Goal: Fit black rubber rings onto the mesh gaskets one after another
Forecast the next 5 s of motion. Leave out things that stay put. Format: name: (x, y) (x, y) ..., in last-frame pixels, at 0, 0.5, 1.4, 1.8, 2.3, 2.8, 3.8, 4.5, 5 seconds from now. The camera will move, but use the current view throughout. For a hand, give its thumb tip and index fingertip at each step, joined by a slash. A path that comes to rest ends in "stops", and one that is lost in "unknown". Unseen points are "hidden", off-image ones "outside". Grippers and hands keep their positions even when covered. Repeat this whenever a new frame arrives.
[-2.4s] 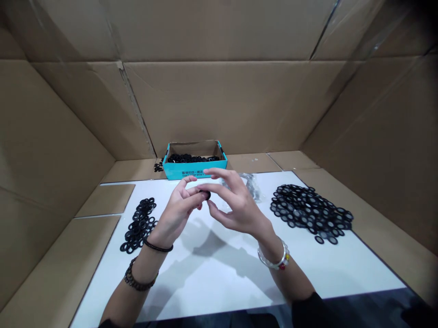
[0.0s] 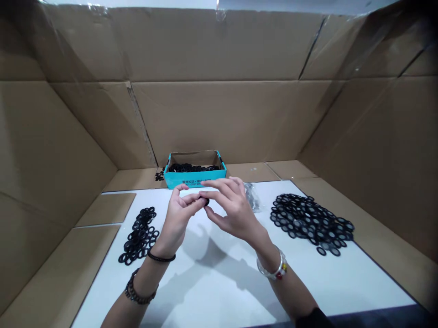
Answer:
black rubber ring with mesh gasket: (205, 200) (206, 205) (213, 279) (211, 288) (207, 232) (207, 233) (208, 234) (302, 203) (301, 206)
left hand: (206, 199)/(189, 188) (208, 203)/(193, 195) (215, 280)/(196, 255) (213, 287)/(195, 262) (209, 234)/(199, 220) (207, 233)/(197, 221) (210, 235)/(199, 223) (144, 218)/(135, 219) unknown
right hand: (207, 203)/(203, 197) (205, 204)/(211, 203) (218, 289)/(220, 285) (219, 297)/(208, 284) (209, 237)/(202, 233) (212, 238)/(204, 234) (208, 239)/(207, 232) (293, 204)/(296, 201) (295, 208)/(297, 204)

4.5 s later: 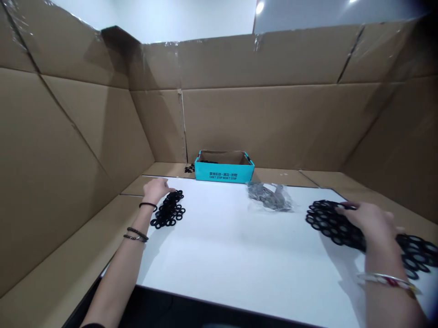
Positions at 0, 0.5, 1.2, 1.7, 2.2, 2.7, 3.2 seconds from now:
black rubber ring: hidden hidden (217, 216) (218, 216) (223, 213) (232, 213) (232, 212)
right hand: (336, 207)/(339, 205) (338, 211)/(341, 208) (287, 208)/(293, 216) (277, 208)/(277, 211) unknown

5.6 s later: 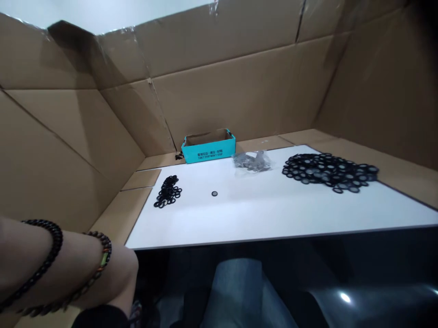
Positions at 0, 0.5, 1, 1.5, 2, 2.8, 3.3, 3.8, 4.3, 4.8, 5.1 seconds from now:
black rubber ring: (215, 193) (215, 193) (215, 193) (217, 186) (220, 181) (222, 185) (222, 193) (222, 192) (222, 189) stops
round metal mesh gasket: (215, 193) (215, 193) (215, 193) (217, 186) (220, 182) (222, 186) (222, 194) (222, 192) (222, 190) stops

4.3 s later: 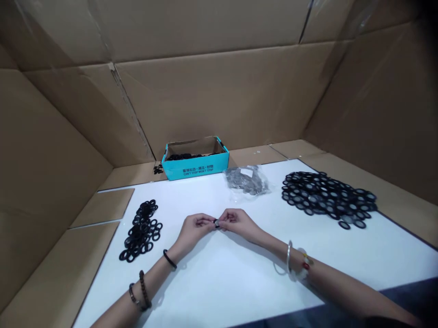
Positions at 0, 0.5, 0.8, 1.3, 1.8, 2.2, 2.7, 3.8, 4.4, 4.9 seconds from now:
left hand: (217, 225)/(216, 221) (218, 225)/(216, 221) (217, 225)/(217, 222) (218, 227)/(217, 224) (217, 226)/(216, 223) (217, 228)/(216, 226) (218, 232)/(218, 230) (219, 229)/(218, 234) stops
right hand: (218, 223)/(221, 224) (223, 222)/(224, 218) (222, 225)/(227, 223) (221, 227)/(224, 219) (218, 228)/(219, 228) (218, 230)/(220, 231) (217, 236)/(220, 235) (218, 231)/(219, 232) stops

